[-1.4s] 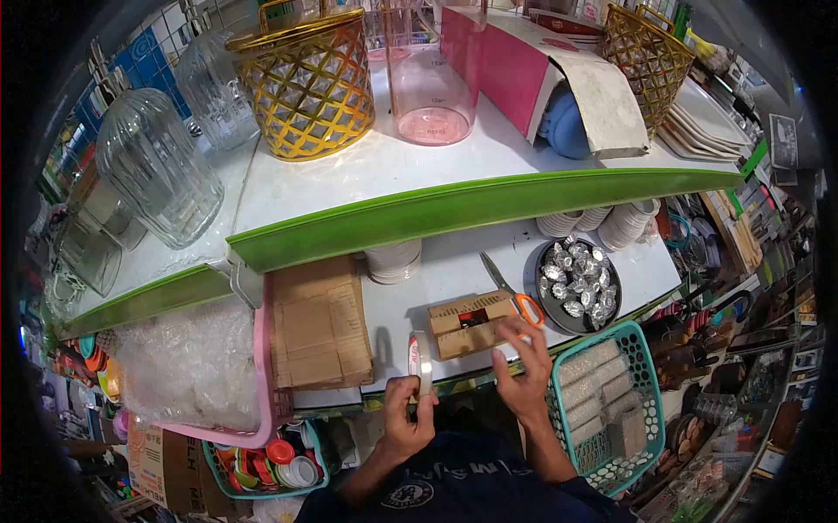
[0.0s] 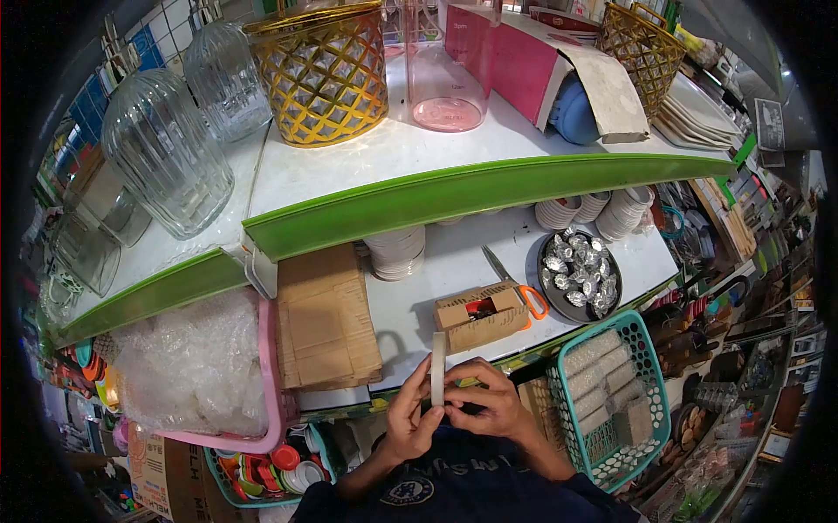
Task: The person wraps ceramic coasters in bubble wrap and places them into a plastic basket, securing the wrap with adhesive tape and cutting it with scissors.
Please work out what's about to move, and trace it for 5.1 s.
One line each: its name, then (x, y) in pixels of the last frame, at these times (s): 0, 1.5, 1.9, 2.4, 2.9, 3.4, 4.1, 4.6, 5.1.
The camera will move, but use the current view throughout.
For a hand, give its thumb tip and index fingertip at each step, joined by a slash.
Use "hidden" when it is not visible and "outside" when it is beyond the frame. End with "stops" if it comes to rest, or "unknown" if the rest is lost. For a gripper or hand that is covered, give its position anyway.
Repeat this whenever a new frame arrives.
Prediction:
roll of clear tape: (439, 370) (460, 356) (466, 335) (472, 335) (468, 345) (477, 361) (470, 364) stops
left hand: (439, 406)/(425, 357) (479, 392)/(479, 375) (473, 378)/(475, 353) (489, 368)/(486, 342) (480, 379)/(474, 357) (493, 398)/(481, 365) (487, 399)/(478, 379) stops
right hand: (447, 409)/(439, 392) (475, 397)/(462, 369) (508, 327)/(456, 320) (486, 326)/(463, 322) (485, 366)/(454, 333) (492, 373)/(464, 348) (482, 394)/(461, 363) (485, 394)/(467, 377) (485, 392)/(466, 375)

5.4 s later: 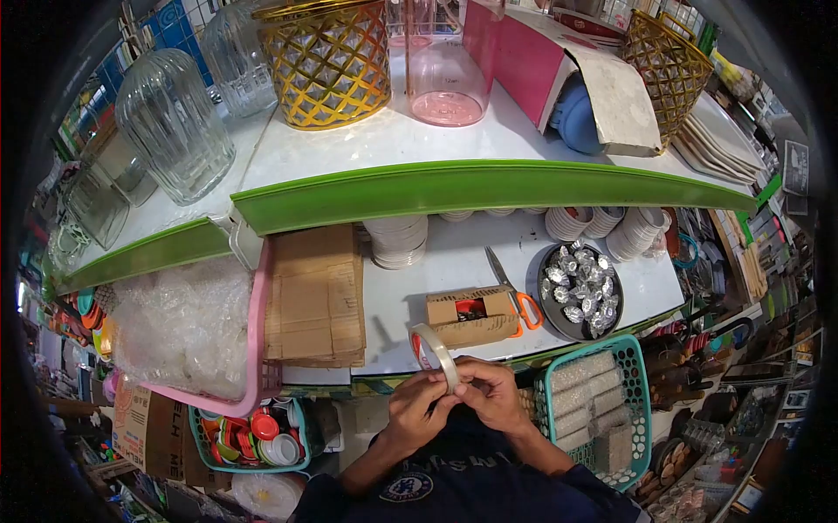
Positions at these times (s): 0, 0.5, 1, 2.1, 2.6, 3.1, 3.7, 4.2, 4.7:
roll of clear tape: (435, 358) (422, 365) (420, 377) (418, 379) (423, 376) (413, 373) (414, 366) (409, 360) (414, 358)
orange-handled scissors: (513, 292) (513, 292) (513, 292) (513, 292) (513, 292) (514, 290) (521, 315) (558, 370) (484, 387)
left hand: (459, 394)/(448, 385) (450, 400)/(440, 376) (443, 408)/(439, 390) (432, 387)/(418, 362) (428, 385)/(429, 381) (413, 367)/(415, 366) (417, 360)/(419, 361) (407, 353)/(410, 353) (402, 354)/(406, 353)
right hand: (450, 387)/(438, 373) (453, 380)/(451, 365) (450, 374)/(457, 369) (438, 388)/(439, 382) (500, 359)/(497, 344) (522, 331)/(526, 319) (522, 339)/(536, 318) (552, 404)/(554, 361) (503, 417)/(496, 375)

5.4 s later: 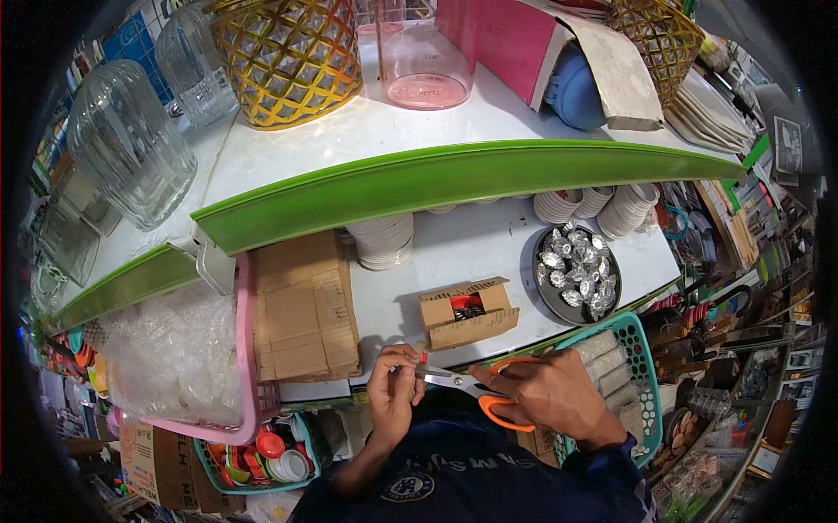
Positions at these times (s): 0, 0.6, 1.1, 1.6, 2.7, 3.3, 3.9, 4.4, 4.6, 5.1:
roll of clear tape: (415, 370) (398, 343) (394, 335) stops
orange-handled scissors: (477, 387) (539, 331) (527, 320) (510, 295) (515, 281) stops
left hand: (409, 367)/(411, 364) (452, 387)/(419, 338) (450, 391)/(425, 334) (459, 387)/(401, 321) (475, 369)/(425, 309) (434, 327)/(430, 310) (432, 328)/(430, 317) (440, 337)/(431, 324) stops
right hand: (497, 411)/(477, 372) (539, 360)/(548, 321) (528, 349)/(539, 323) (516, 328)/(527, 303) (481, 364)/(483, 354) (494, 346)/(497, 336) (487, 337)/(490, 329) (455, 315)/(456, 307) (442, 312)/(443, 307) (436, 311)/(439, 305)

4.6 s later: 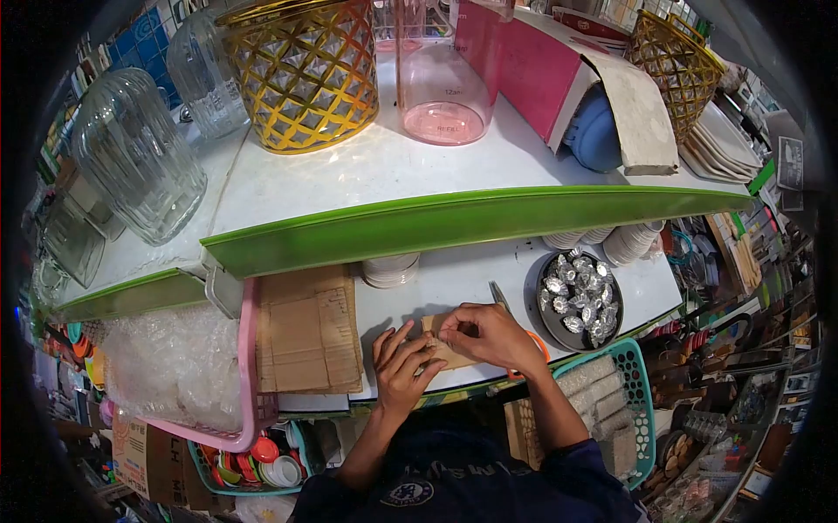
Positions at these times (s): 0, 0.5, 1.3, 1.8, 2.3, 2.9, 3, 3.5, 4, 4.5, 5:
small brown cardboard box: (457, 340) (458, 340) (458, 340) (460, 341) (466, 343) (465, 350) (466, 350) (464, 356) (459, 363) (442, 377) (437, 402)
left hand: (443, 361)/(432, 351) (444, 362)/(437, 347) (442, 360)/(436, 350) (451, 367)/(441, 343) (441, 368)/(436, 347) (433, 366)/(434, 349) (432, 367)/(432, 352) (470, 433)/(475, 413) (445, 413)/(456, 391) (429, 412)/(434, 395) (419, 433)/(413, 406)
right hand: (445, 336)/(446, 331) (439, 335)/(442, 329) (436, 328)/(446, 306) (436, 329)/(442, 304) (432, 334)/(431, 311) (429, 342)/(429, 317) (429, 343)/(430, 321) (436, 333)/(445, 316) (450, 327)/(472, 323) (456, 348)/(473, 345) (460, 387)/(469, 366)

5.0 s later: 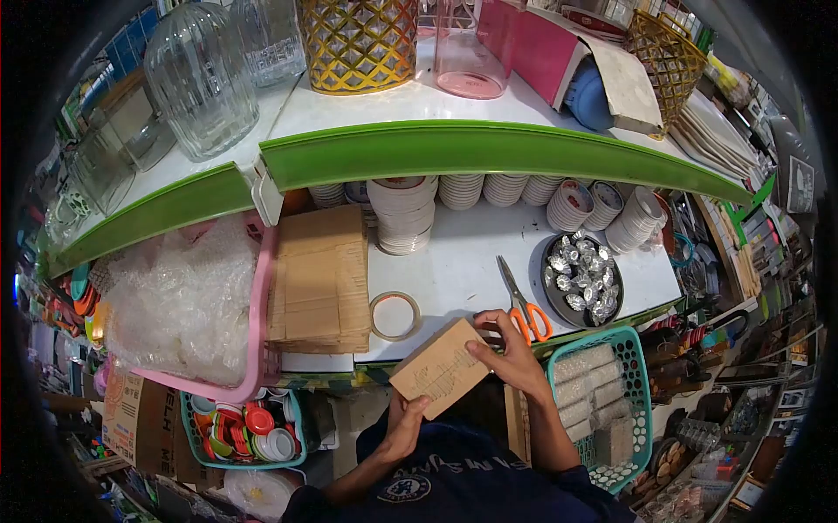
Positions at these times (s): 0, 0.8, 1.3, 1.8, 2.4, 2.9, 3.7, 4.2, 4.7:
small brown cardboard box: (441, 369) (424, 432) (352, 451) (262, 365) (242, 329) (253, 298) (234, 339) (304, 327) (496, 308)
sheet of bubble wrap: hidden hidden hidden (179, 316) (169, 314) (165, 338) (245, 401) (297, 408) (396, 294)
left hand: (423, 395)/(418, 371) (403, 459)/(383, 420) (333, 487)/(310, 432) (192, 361)/(194, 333) (148, 315)/(149, 309) (213, 398)/(210, 388) (289, 453)/(285, 440) (305, 479)/(307, 479) (409, 403)/(398, 363)
right hand: (467, 345)/(476, 327) (454, 423)/(450, 381) (377, 449)/(361, 387) (274, 352)/(279, 297) (253, 316)/(260, 267) (282, 279)/(277, 268) (243, 309)/(249, 297) (331, 300)/(328, 258) (562, 296)/(526, 255)

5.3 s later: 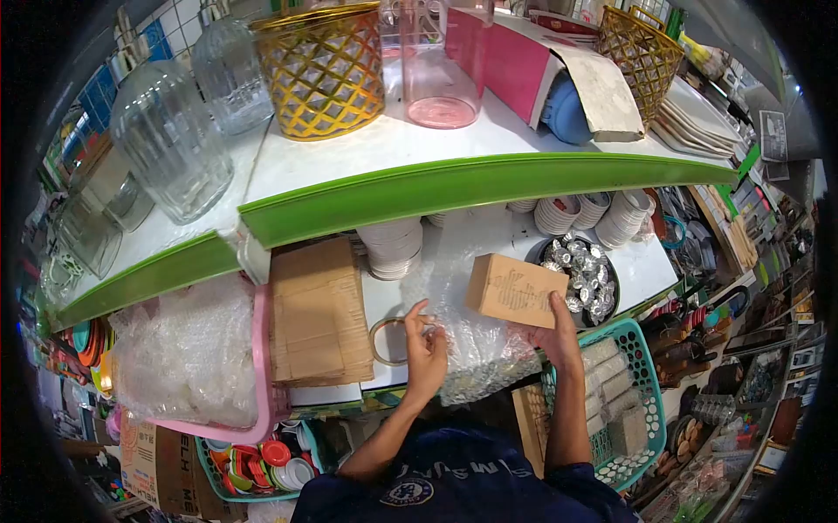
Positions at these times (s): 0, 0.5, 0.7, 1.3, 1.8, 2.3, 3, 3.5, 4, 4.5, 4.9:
small brown cardboard box: (517, 290) (504, 283) (510, 287) (508, 304) (513, 305) (486, 334) (481, 328) (474, 328) (473, 336) (467, 340) (464, 341)
sheet of bubble wrap: (465, 314) (455, 289) stops
left hand: (442, 331)/(424, 301) (479, 346)/(481, 323) (480, 359)/(481, 333) (478, 363)/(480, 327) (482, 368)/(493, 335) (489, 366)/(491, 340) (460, 383)/(453, 360) (459, 391)/(450, 363) (456, 393)/(451, 365) (454, 396)/(453, 370) (455, 395)/(458, 373)
right hand: (553, 294)/(534, 285) (533, 281)/(526, 267) (540, 284)/(532, 270) (538, 301)/(534, 282) (542, 303)/(540, 279) (523, 321)/(509, 302) (516, 319)/(505, 305) (505, 315)/(499, 296) (504, 321)/(496, 309) (495, 324)/(496, 307) (491, 326)/(497, 305)

